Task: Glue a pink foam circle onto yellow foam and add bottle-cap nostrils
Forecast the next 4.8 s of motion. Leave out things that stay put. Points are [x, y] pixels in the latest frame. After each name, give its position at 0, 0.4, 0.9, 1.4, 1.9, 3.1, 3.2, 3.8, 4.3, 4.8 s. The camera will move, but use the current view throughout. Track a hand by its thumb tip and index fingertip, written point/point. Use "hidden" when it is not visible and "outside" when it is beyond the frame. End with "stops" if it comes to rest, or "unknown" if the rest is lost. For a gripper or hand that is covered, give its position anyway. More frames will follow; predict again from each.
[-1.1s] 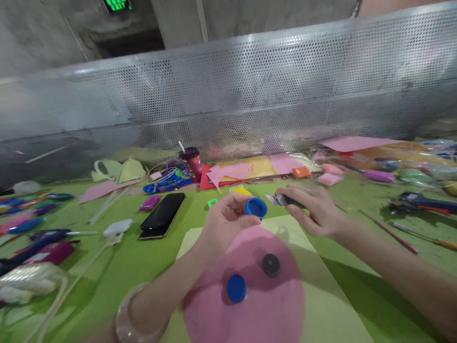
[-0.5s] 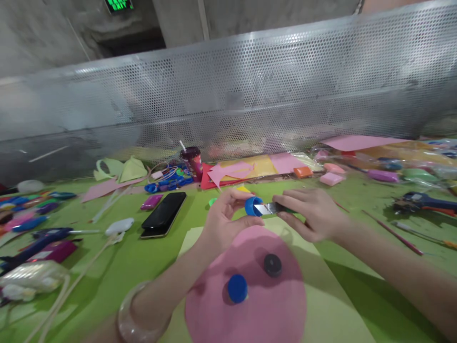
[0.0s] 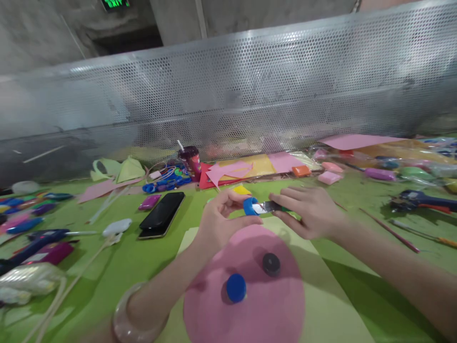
blue bottle cap: [251, 207] [252, 209] [242, 196] [238, 197] [243, 197] [245, 201] [245, 202] [245, 201] [247, 201] [244, 201]
green utility knife: [274, 207] [275, 208] [277, 200] [274, 200] [277, 191] [267, 204] [266, 204] [264, 206] stops
left hand: [262, 220]/[247, 203] [265, 227]/[247, 204] [239, 191]/[241, 193] [242, 200]/[242, 189] [243, 194]/[245, 191] [244, 199]/[251, 196] [243, 199]/[251, 197] [244, 198]/[252, 196] [244, 194]/[253, 198] [241, 196]/[250, 195]
right hand: [277, 210]/[270, 202] [278, 214]/[270, 203] [280, 205]/[273, 197] [275, 205]/[276, 202] [282, 194]/[277, 193] [271, 206]/[276, 215] [270, 206]/[276, 216] [267, 207]/[271, 216] [267, 208]/[272, 219] [268, 206]/[273, 220]

